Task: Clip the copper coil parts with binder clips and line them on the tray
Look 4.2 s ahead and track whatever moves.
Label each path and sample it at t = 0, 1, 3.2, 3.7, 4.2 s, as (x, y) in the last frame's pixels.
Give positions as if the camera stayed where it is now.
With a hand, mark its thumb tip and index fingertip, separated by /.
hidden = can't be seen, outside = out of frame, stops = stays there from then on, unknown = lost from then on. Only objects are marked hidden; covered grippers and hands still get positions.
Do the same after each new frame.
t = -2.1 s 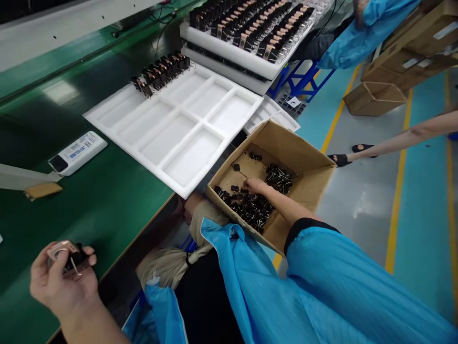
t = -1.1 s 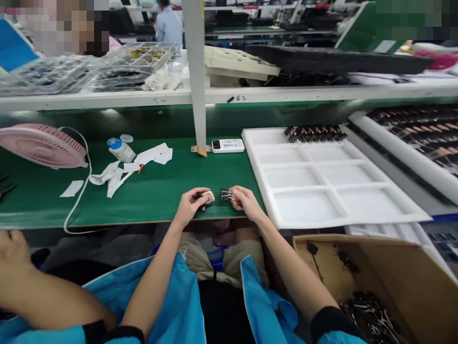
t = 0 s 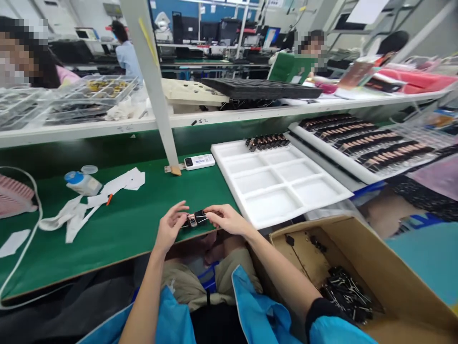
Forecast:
copper coil part: (192, 220) (252, 145) hidden hidden hidden
copper coil part: hidden hidden (142, 208) (145, 204) (173, 206)
left hand: (185, 213)/(186, 203) (183, 210)/(184, 205) (188, 215)/(191, 213) (142, 207)/(139, 202) (172, 207)/(169, 202)
right hand: (208, 211)/(204, 212) (247, 150)/(254, 145) unknown

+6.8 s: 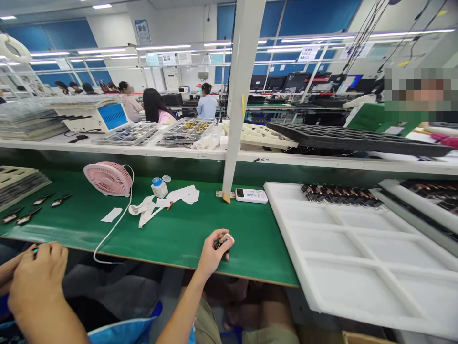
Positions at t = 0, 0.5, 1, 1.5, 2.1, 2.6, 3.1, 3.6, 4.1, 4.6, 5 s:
copper coil part: (227, 239) (229, 241) (229, 241) (226, 236) (229, 241) (229, 241) (231, 244) (234, 247) (238, 252) (310, 189) (307, 187)
black binder clip: (218, 245) (219, 245) (219, 245) (216, 238) (219, 242) (219, 241) (220, 243) (223, 245) (229, 248) (304, 184) (301, 184)
black binder clip: hidden hidden (389, 308) (241, 234) (240, 241) (241, 237) (241, 246) (240, 248) (245, 255) hidden hidden
left hand: (233, 240)/(230, 234) (232, 241)/(231, 235) (234, 242)/(232, 235) (230, 239)/(229, 230) (231, 245)/(231, 236) (231, 243)/(230, 235) (233, 247)/(233, 239) (236, 250)/(237, 242) (239, 252)/(240, 240) (216, 237)/(214, 229) (216, 237)/(214, 232)

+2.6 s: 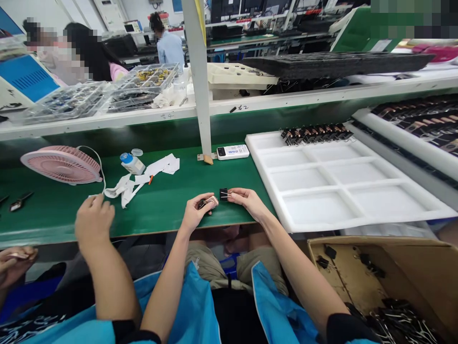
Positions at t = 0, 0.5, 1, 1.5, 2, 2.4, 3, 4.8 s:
copper coil part: (213, 201) (215, 203) (218, 205) (221, 208) (286, 133) (284, 132) (291, 130) hidden
black binder clip: (202, 204) (204, 205) (207, 206) (211, 208) (281, 130) (278, 130) (285, 128) hidden
black binder clip: (224, 194) (225, 202) (224, 204) (229, 209) hidden hidden hidden hidden
left hand: (215, 203)/(214, 195) (217, 205)/(217, 198) (220, 207)/(221, 200) (223, 208)/(223, 197) (200, 200)/(198, 194) (200, 200)/(199, 196) (200, 200)/(199, 197) (171, 180)/(167, 180)
right hand: (230, 195)/(227, 192) (231, 199)/(228, 199) (227, 201)/(225, 201) (230, 213)/(233, 211) (284, 137)/(286, 139) (280, 137)/(285, 135) (299, 136)/(301, 143) unknown

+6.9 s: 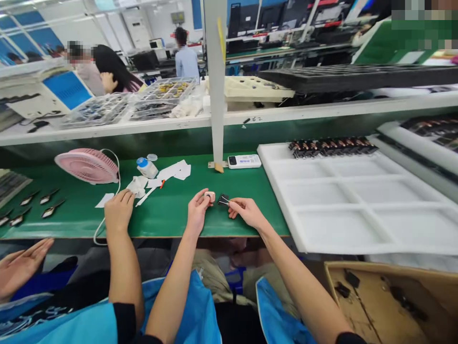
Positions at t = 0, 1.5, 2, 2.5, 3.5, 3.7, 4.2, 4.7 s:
copper coil part: (210, 197) (219, 199) (220, 201) (219, 210) (223, 215) (222, 215) (274, 164) (294, 142)
black binder clip: (223, 201) (218, 209) (220, 211) (210, 213) (212, 216) (212, 216) (271, 159) (289, 141)
black binder clip: hidden hidden (436, 295) (236, 207) (230, 215) (230, 215) (278, 169) hidden
left hand: (210, 197)/(207, 190) (226, 202)/(217, 191) (224, 203)/(216, 194) (220, 210)/(221, 204) (224, 215)/(227, 209) (225, 217)/(227, 210) (213, 203)/(212, 195) (218, 205)/(215, 197)

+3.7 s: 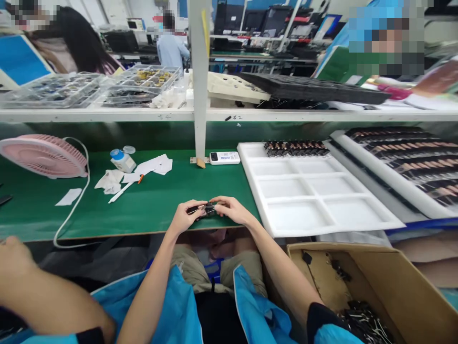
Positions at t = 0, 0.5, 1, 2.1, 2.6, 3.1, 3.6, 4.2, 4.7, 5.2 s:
copper coil part: (203, 208) (251, 161) (268, 142) hidden hidden hidden hidden hidden hidden hidden
black binder clip: (192, 210) (248, 156) (264, 141) hidden hidden hidden hidden hidden hidden hidden
black binder clip: (210, 208) (253, 165) hidden hidden hidden hidden hidden hidden hidden hidden
black binder clip: hidden hidden hidden hidden hidden (320, 263) (306, 249) (298, 249) (292, 259) hidden
left hand: (205, 210)/(208, 204) (194, 197)/(194, 189) (199, 199)/(196, 192) (201, 200)/(200, 197) (202, 202)/(202, 199) (202, 202)/(203, 201) (203, 202)/(204, 201) (203, 203)/(205, 202) (204, 203)/(205, 202) (185, 179)/(180, 178)
right hand: (212, 207)/(208, 204) (251, 163)/(254, 163) (265, 146)/(267, 144) unknown

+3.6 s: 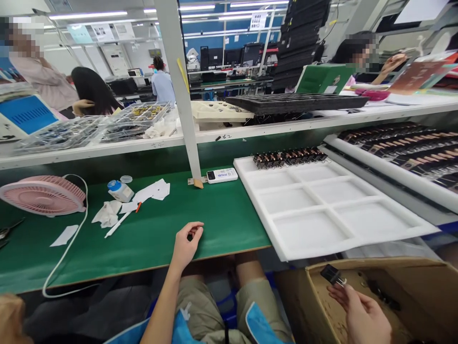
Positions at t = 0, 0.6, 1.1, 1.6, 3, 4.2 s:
copper coil part: hidden hidden (180, 203) (180, 203) (200, 225) hidden
black binder clip: (331, 274) (321, 276) (317, 290) hidden (209, 226) hidden
left hand: (203, 228)/(204, 227) (203, 228)/(206, 227) (204, 229)/(206, 228) (183, 203)/(179, 203) (203, 225)/(201, 217) unknown
right hand: (337, 283)/(346, 290) (328, 281)/(326, 280) (314, 278)/(316, 292) unknown

